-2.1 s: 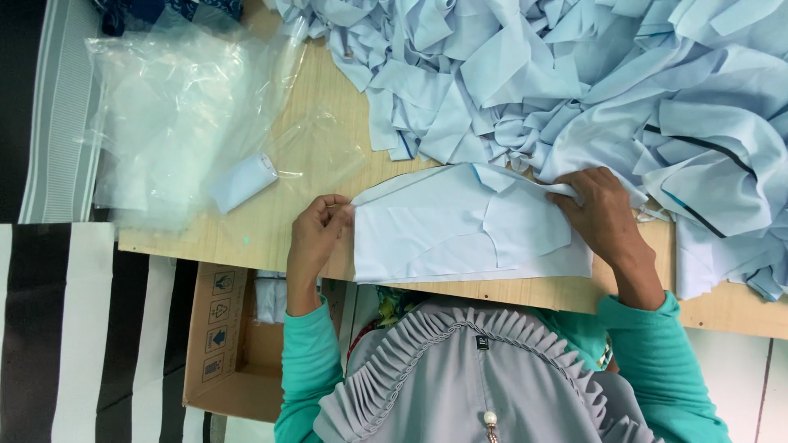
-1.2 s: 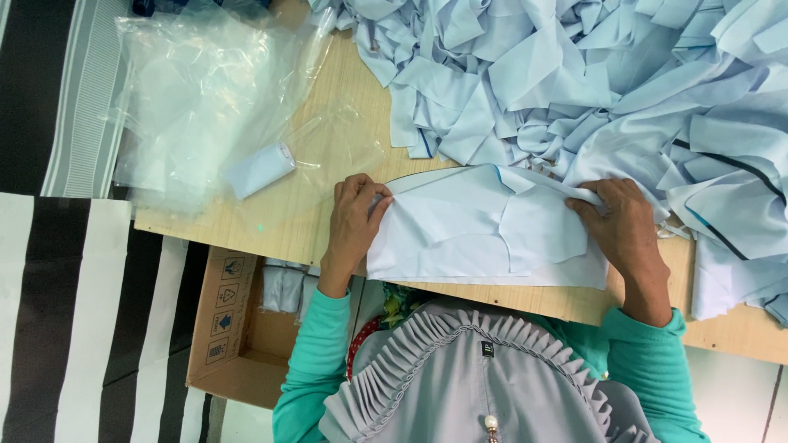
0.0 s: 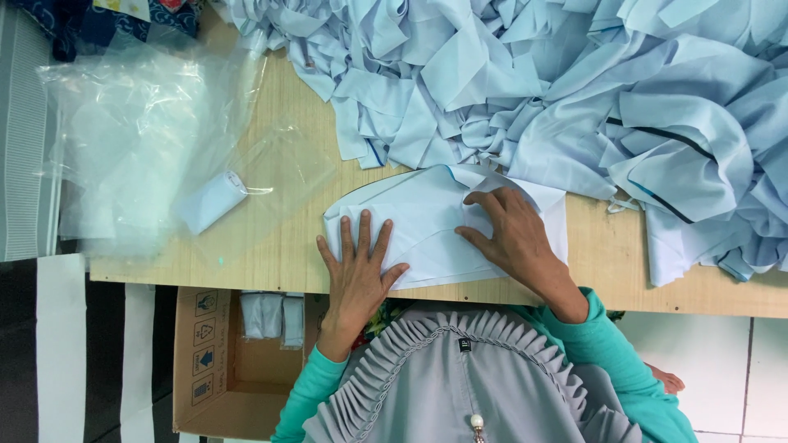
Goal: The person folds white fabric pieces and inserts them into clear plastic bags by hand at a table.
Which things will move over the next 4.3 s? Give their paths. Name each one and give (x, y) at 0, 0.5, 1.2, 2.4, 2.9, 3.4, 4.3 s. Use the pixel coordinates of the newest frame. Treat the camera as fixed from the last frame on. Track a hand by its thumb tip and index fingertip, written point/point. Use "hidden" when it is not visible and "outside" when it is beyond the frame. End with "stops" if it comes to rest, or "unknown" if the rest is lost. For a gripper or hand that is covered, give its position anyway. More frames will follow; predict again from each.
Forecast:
white fabric pieces with blue mark: (441, 230) (444, 224) (463, 224) (469, 230) (442, 225) (442, 220) (452, 243)
left hand: (410, 265)/(390, 221) (415, 261)/(389, 217) (478, 262)/(472, 212) (479, 262)/(472, 215) (303, 208)/(306, 193) (366, 191)/(361, 185) (364, 232)/(375, 226)
right hand: (466, 225)/(469, 203) (524, 209)/(522, 189) (670, 194)/(681, 176) (557, 218)/(549, 208) (561, 195)/(560, 175) (528, 167)/(528, 155) (542, 227)/(537, 223)

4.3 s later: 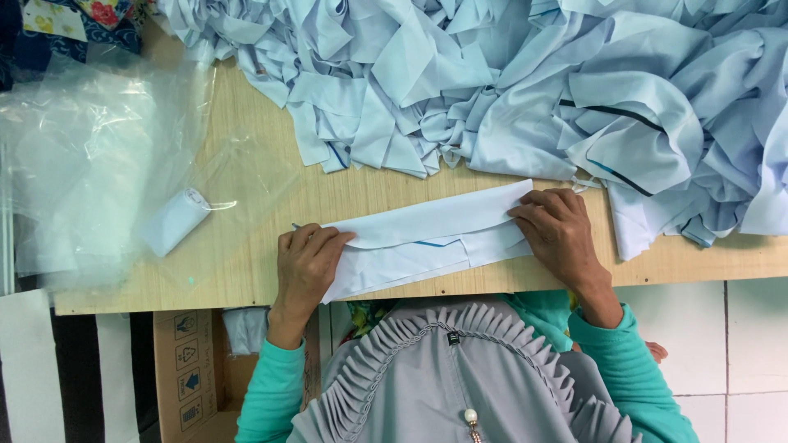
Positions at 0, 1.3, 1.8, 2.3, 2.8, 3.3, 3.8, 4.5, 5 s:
white fabric pieces with blue mark: (431, 241) (420, 243) (422, 240) (423, 241) (420, 243) (425, 239) (427, 232) (387, 188) (383, 177)
left hand: (341, 239)/(352, 232) (291, 242)/(300, 238) (296, 242)/(303, 239) (297, 244)/(305, 244) (311, 240)/(301, 231) (316, 239)/(309, 235) (306, 239)/(314, 233) (308, 275)/(314, 260) (319, 238)/(323, 235)
right hand: (518, 216)/(513, 213) (524, 219)/(516, 215) (525, 216)/(518, 213) (521, 221)/(520, 217) (524, 195)/(522, 178) (523, 193)/(522, 181) (526, 182)/(525, 170) (436, 75)/(422, 61) (410, 55)/(402, 54)

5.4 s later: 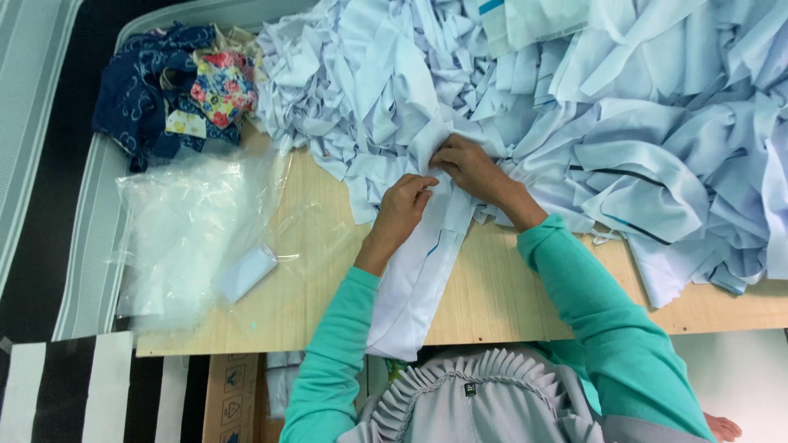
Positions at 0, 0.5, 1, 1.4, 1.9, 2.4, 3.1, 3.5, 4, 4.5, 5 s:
white fabric pieces with blue mark: (419, 261) (424, 258) (421, 257) (419, 259) (417, 259) (414, 257) (416, 253) (412, 257) (414, 249) (413, 235) (409, 236)
left hand: (427, 191)/(434, 181) (434, 175)/(430, 154) (434, 175)/(432, 153) (430, 176)/(431, 174) (430, 168)/(432, 173) (420, 186)/(430, 168) (417, 188)/(430, 170) (417, 189)/(423, 178) (408, 170)/(409, 162) (400, 162)/(399, 153) (395, 160)/(396, 151)
right hand: (440, 161)/(431, 157) (438, 172)/(429, 136) (447, 179)/(431, 143) (451, 186)/(445, 166) (445, 185)/(447, 188) (453, 209)/(446, 204) (449, 192)/(455, 180) (444, 195)/(456, 189) (438, 167)/(443, 159) (394, 311)/(379, 282) (397, 324)/(392, 317)

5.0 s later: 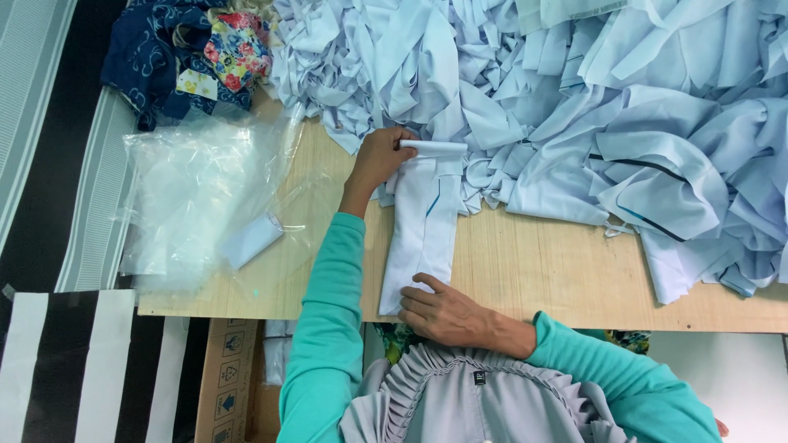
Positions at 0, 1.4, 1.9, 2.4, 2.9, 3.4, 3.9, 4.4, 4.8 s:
white fabric pieces with blue mark: (422, 230) (433, 236) (432, 232) (433, 233) (437, 230) (438, 232) (441, 247) stops
left hand: (413, 150)/(415, 141) (377, 182)/(372, 175) (376, 183)/(372, 177) (376, 182)/(372, 177) (376, 185)/(370, 175) (382, 194)/(379, 178) (389, 198)/(391, 202) (390, 200)/(389, 204) (388, 216)/(392, 203)
right hand: (405, 320)/(400, 311) (451, 309)/(449, 293) (475, 293)/(462, 284) (467, 288)/(443, 280) (414, 255)/(403, 221) stops

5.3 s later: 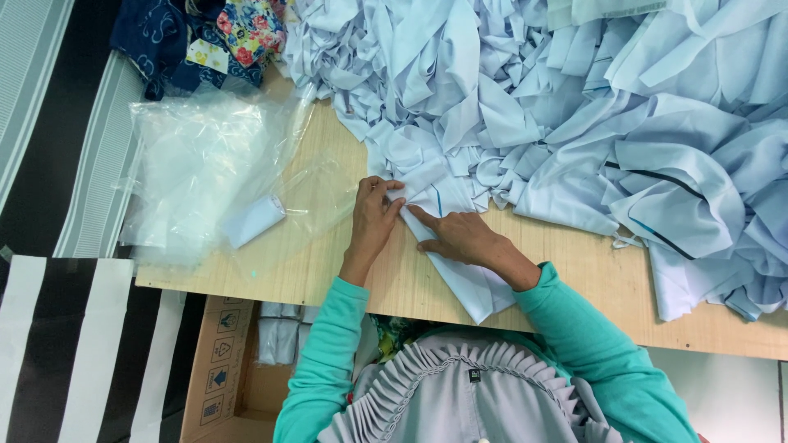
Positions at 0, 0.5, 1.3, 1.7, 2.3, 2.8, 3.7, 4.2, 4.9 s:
white fabric pieces with blue mark: (453, 246) (453, 247) (455, 251) (454, 253) (453, 253) (450, 250) (430, 254) stops
left hand: (401, 198)/(399, 184) (404, 201)/(394, 185) (413, 214)/(413, 205) (416, 224)/(414, 217) (417, 219)/(412, 214) (412, 218)/(399, 206) (398, 223)/(387, 200) (412, 255)/(396, 232) (439, 286)/(429, 251)
right hand: (423, 242)/(416, 208) (423, 239)/(422, 204) (422, 236)/(428, 212) (436, 229)/(438, 206) (445, 227)/(435, 211) (443, 230)/(434, 212) (409, 214)/(401, 196) (406, 210)/(405, 198) (409, 213)/(407, 210)

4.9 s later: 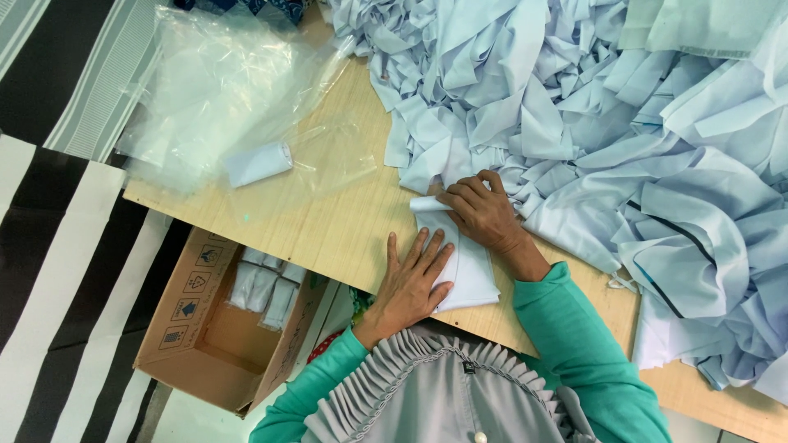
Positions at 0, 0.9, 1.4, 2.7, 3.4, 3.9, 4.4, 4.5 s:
white fabric pieces with blue mark: (456, 251) (456, 256) (458, 257) (458, 267) (458, 262) (463, 263) stops
left hand: (453, 282)/(453, 245) (453, 284)/(450, 248) (455, 286)/(453, 250) (464, 297)/(462, 266) (445, 289)/(454, 272) (439, 269)/(446, 246) (428, 281)/(434, 263) (432, 291)/(436, 273)
right hand: (443, 201)/(442, 198) (458, 221)/(442, 224) (461, 203)/(450, 194) (437, 239)/(448, 241) (451, 249)/(450, 252) (474, 227)/(462, 221) (451, 243)/(451, 227) (450, 243)/(451, 227)

